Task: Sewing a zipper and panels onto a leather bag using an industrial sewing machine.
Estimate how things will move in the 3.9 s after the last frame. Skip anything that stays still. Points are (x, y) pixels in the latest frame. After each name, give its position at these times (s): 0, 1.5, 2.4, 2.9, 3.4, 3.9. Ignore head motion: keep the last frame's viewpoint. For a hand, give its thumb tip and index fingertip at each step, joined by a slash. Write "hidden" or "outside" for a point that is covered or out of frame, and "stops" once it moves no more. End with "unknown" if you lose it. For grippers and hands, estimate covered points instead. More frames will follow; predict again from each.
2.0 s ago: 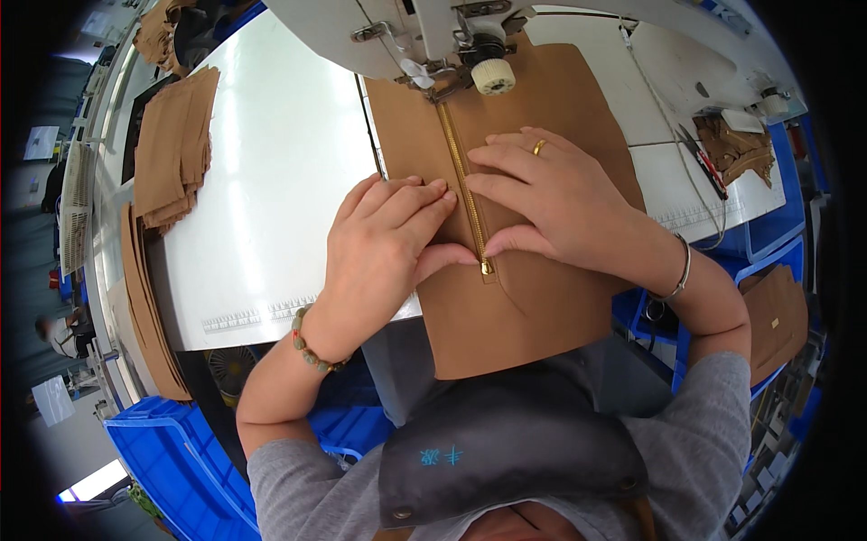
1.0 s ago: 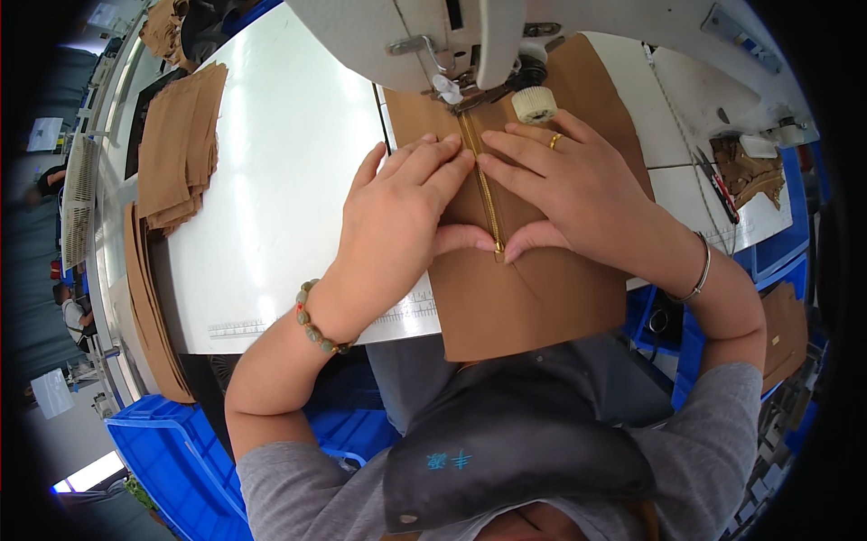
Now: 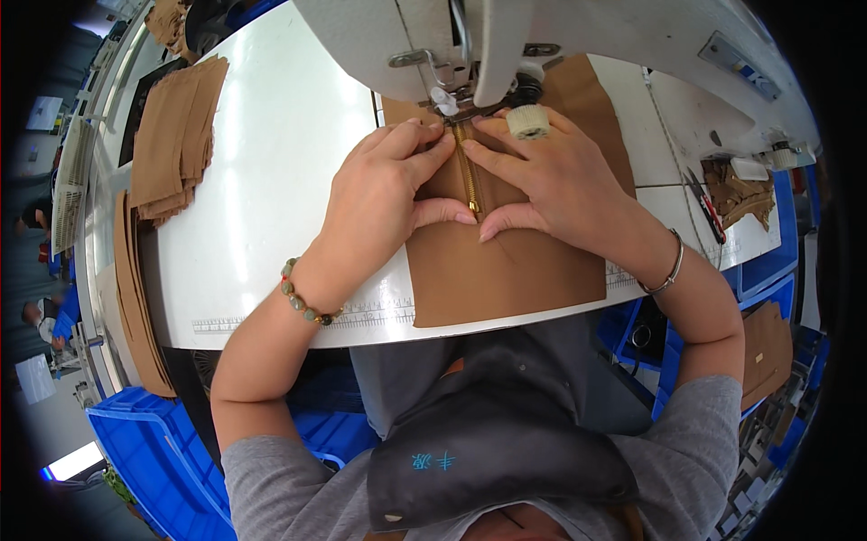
brown leather panel with gold zipper: (504, 162) (510, 145) (507, 123) (507, 126) (501, 125) (502, 113)
left hand: (464, 217)/(446, 139) (460, 228)/(447, 158) (463, 206)/(451, 146) (466, 227)/(454, 157) (470, 240)/(453, 162) (468, 213)/(446, 137)
right hand: (484, 236)/(476, 146) (487, 228)/(472, 152) (488, 213)/(473, 150) (495, 164)/(479, 136) (484, 215)/(471, 158) (481, 191)/(473, 137)

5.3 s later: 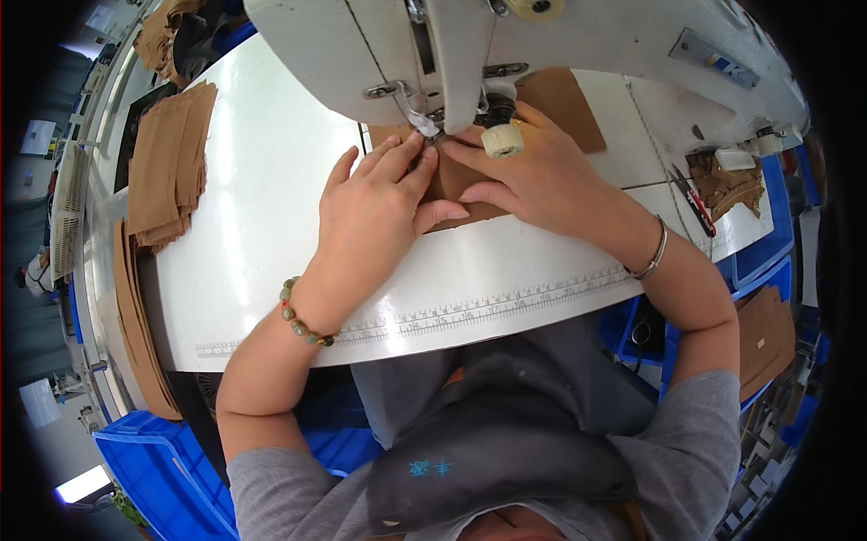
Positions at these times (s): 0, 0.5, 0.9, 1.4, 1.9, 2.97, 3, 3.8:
brown leather panel with gold zipper: (482, 127) (490, 139) (489, 142) (493, 143) (490, 139) (532, 193) stops
left hand: (456, 216)/(427, 154) (458, 206)/(434, 152) (458, 206)/(434, 153) (460, 205)/(432, 152) (483, 219)/(467, 166) (457, 244)/(435, 166) (456, 246)/(433, 167) (452, 237)/(432, 165)

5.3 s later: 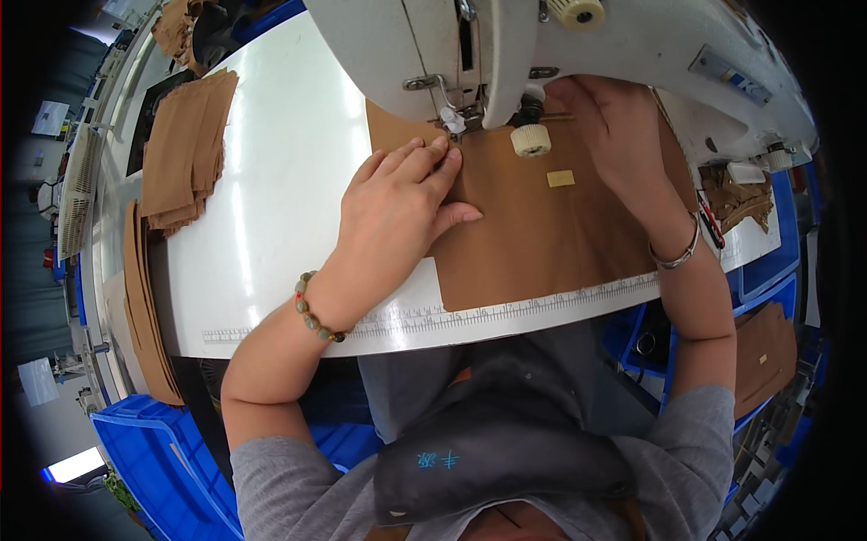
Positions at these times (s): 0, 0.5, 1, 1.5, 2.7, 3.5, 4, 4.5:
brown leather panel with gold zipper: (542, 189) (542, 192) (541, 169) (568, 164) (533, 233) (526, 293) (528, 299) (518, 288)
red and black thread snips: (710, 222) (710, 222) (710, 222) (710, 222) (738, 233) (520, 168) (663, 158) (468, 177)
left hand: (470, 216)/(454, 154) (470, 219)/(455, 157) (469, 210)/(451, 150) (460, 193)/(470, 165) (464, 333)/(485, 291) (473, 388)/(494, 360) (461, 385)/(480, 359) (454, 364)/(472, 350)
right hand: (548, 81)/(535, 82) (535, 123)/(544, 120) (505, 239)/(527, 212) (313, 214)/(402, 60) (751, 249)/(750, 234) (528, 181)/(533, 164) (668, 166)/(670, 145) (498, 179)/(502, 161)

